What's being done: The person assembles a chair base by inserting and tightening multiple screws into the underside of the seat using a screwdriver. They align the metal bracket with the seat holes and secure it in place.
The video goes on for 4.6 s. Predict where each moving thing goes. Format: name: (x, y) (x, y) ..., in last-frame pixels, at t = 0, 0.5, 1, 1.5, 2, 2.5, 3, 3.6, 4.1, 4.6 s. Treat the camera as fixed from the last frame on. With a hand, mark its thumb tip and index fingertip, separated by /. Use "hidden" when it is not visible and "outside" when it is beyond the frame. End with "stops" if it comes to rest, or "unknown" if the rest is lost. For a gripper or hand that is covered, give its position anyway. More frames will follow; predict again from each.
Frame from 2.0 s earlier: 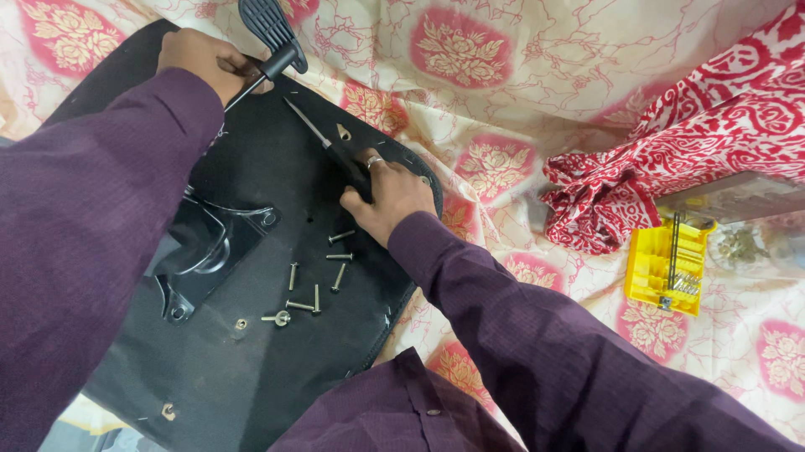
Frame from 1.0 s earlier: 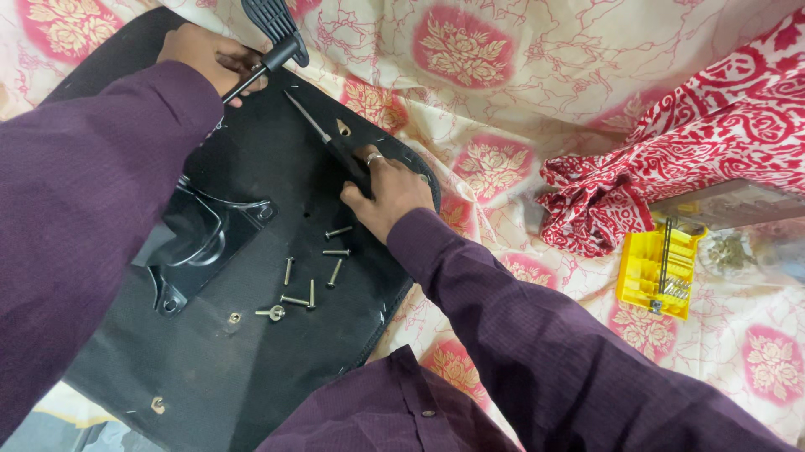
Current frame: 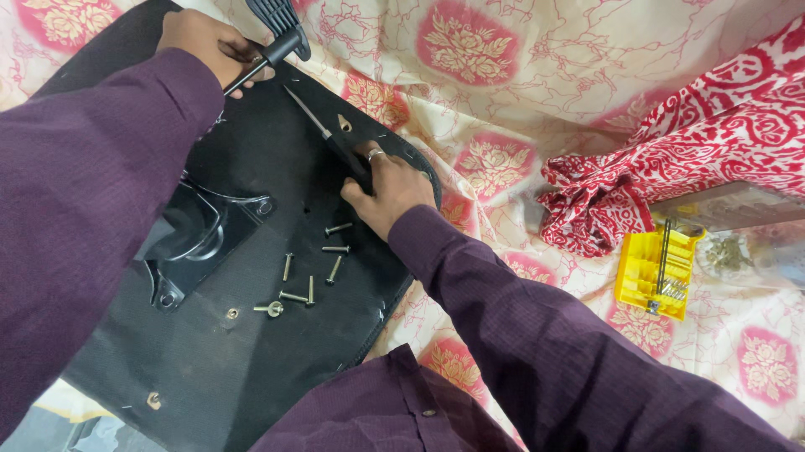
left hand: (257, 57)/(255, 46) (271, 66)/(252, 54) (272, 78)/(258, 52) (270, 74)/(264, 46) (269, 70)/(259, 47) (268, 69)/(250, 60) (248, 57)/(222, 51) (250, 43)/(253, 64) (261, 58)/(256, 75) (261, 76)/(256, 87)

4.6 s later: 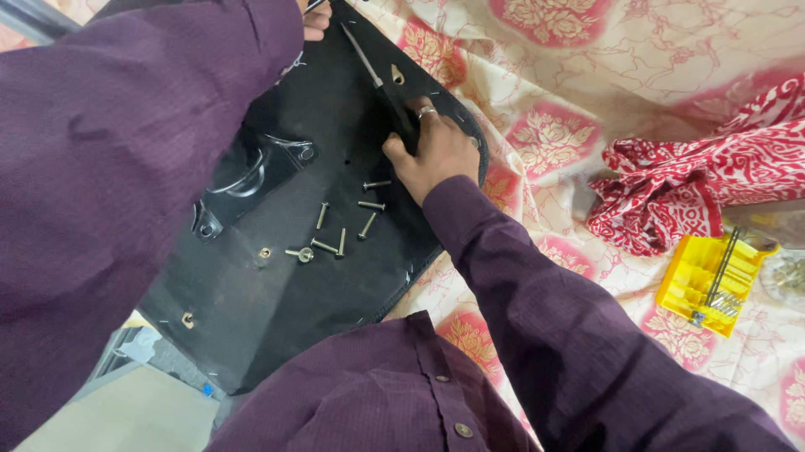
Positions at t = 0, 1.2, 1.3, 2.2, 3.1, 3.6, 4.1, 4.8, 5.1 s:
black-handled screwdriver: (386, 97) (399, 94) (406, 95) (425, 153) (423, 182) (371, 146) stops
left hand: (312, 16)/(306, 28) (357, 0)/outside outside (356, 164)/(352, 154) (296, 272)/(293, 257) (178, 227)/(174, 207) (196, 141)/(201, 147) (233, 159)/(216, 162) (243, 158)/(224, 156)
right hand: (393, 138)/(412, 103) (409, 135)/(422, 105) (421, 136)/(427, 109) (434, 190)/(442, 172) (417, 234)/(440, 200) (310, 244)/(325, 195) (187, 171)/(254, 114) (209, 154)/(256, 109) (229, 153)/(273, 109)

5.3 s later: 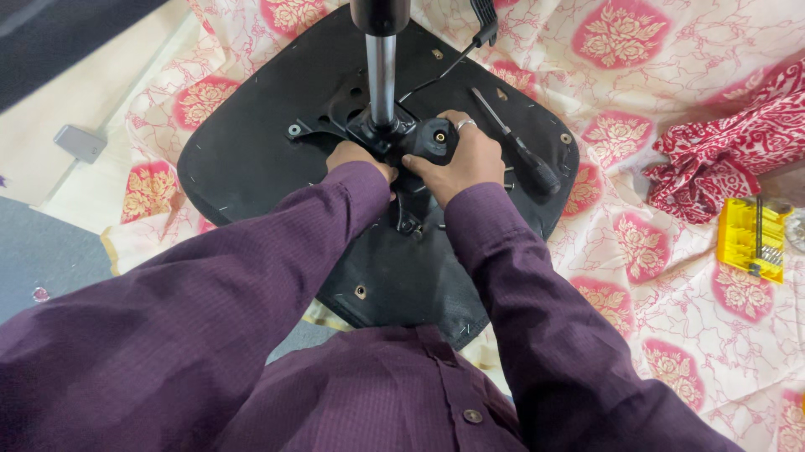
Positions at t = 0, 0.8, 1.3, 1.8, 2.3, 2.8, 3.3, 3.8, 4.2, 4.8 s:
black-handled screwdriver: (514, 142) (514, 142) (514, 142) (514, 142) (514, 142) (514, 142) (514, 142) (514, 142) (514, 142) (484, 155)
silver screw with washer: (439, 239) (439, 239) (439, 239) (439, 239) (439, 239) (439, 239) (416, 252) (395, 264) (382, 268) (323, 286)
left hand: (395, 169)/(375, 168) (397, 174)/(361, 163) (409, 172)/(376, 166) (422, 248)/(397, 206) (430, 313)/(407, 221) (361, 303)/(369, 266) (346, 301)/(363, 270) (364, 292)/(379, 251) (379, 281)/(386, 263) (329, 309)/(326, 299)
right hand: (408, 162)/(439, 123) (422, 167)/(443, 117) (425, 168)/(444, 119) (448, 234)/(473, 144) (445, 288)/(476, 190) (444, 267)/(426, 240) (429, 269)/(411, 252) (393, 273)/(396, 264) (377, 274)/(381, 271) (497, 204)/(512, 170)

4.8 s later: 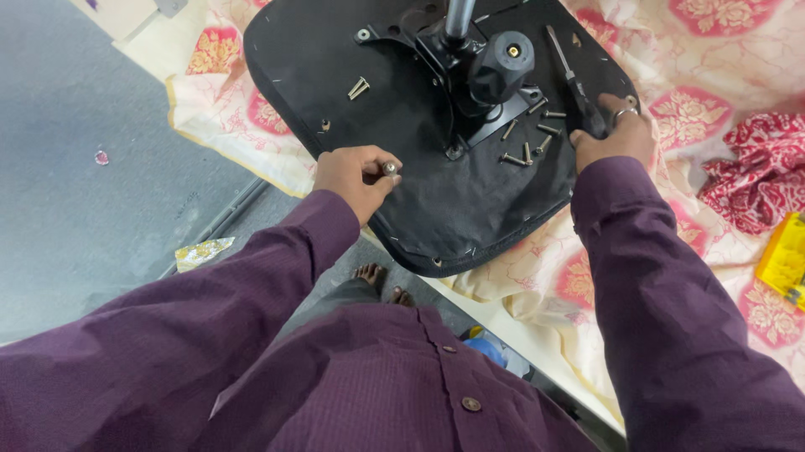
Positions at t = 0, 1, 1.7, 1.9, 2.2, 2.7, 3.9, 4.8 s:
black-handled screwdriver: (575, 87) (643, 84) (605, 102) (602, 111) (607, 107) (608, 112) (547, 166) (527, 167)
silver screw with washer: (389, 168) (385, 196) (439, 228) (441, 226) (438, 227) (446, 246) (443, 230) (448, 241)
left hand: (399, 181)/(398, 171) (391, 212)/(393, 195) (440, 238)/(455, 223) (440, 237)/(455, 222) (444, 243)/(449, 227) (456, 242)/(448, 237) (446, 206)/(443, 235) (442, 196)/(449, 242)
right hand: (576, 135)/(606, 101) (690, 114)/(698, 115) (667, 126)/(676, 113) (668, 131)/(674, 120) (677, 125)/(682, 116) (678, 129)/(681, 117) (618, 121)/(603, 114) (608, 101)/(588, 68)

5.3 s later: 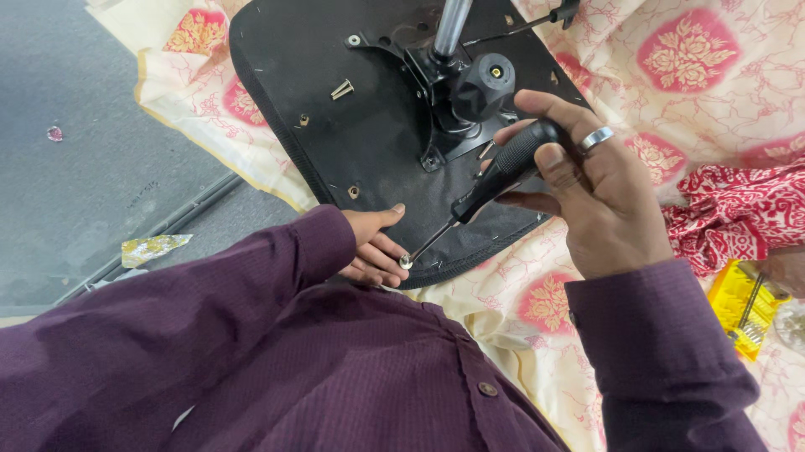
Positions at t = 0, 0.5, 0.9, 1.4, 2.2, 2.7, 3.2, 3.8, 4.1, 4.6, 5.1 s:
black-handled screwdriver: (478, 198) (466, 201) (468, 202) (471, 195) (471, 196) (469, 199) (458, 203) (466, 202) (467, 203) (485, 200) (494, 202)
silver screw with washer: (405, 262) (407, 261) (409, 261) (408, 254) (409, 251) (410, 254) (421, 261) (416, 251) stops
left hand: (400, 206)/(406, 260) (403, 206)/(409, 255) (401, 209)/(408, 257) (406, 216)/(406, 250) (411, 237)/(408, 252) (414, 240)/(405, 259) (423, 209)/(418, 257) (423, 216)/(419, 248) (420, 221)/(418, 247) (422, 235)/(422, 249) (426, 234)/(422, 251)
right hand: (546, 146)/(524, 103) (520, 154)/(500, 112) (528, 151)/(506, 109) (513, 166)/(512, 107) (510, 176)/(516, 109) (509, 180)/(509, 108) (467, 170)/(469, 121) (481, 173)/(494, 131) (462, 177)/(495, 135) (504, 178)/(541, 123) (504, 177)/(551, 137)

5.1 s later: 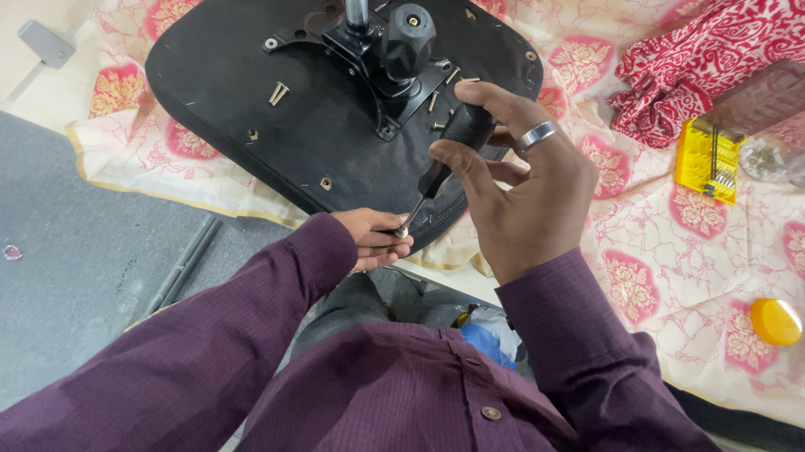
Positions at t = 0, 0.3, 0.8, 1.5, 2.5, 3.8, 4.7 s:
black-handled screwdriver: (436, 176) (440, 171) (437, 165) (448, 164) (452, 160) (471, 152) (409, 159)
left hand: (404, 218)/(407, 235) (403, 219)/(409, 231) (397, 219)/(406, 231) (398, 230)/(404, 236) (402, 216)/(409, 226) (406, 233)/(408, 228) (403, 245)/(404, 234)
right hand: (437, 148)/(465, 92) (436, 144)/(462, 88) (444, 137)/(444, 76) (456, 139)/(470, 74) (460, 132)/(486, 73) (518, 144)/(550, 121) (400, 231)/(404, 225)

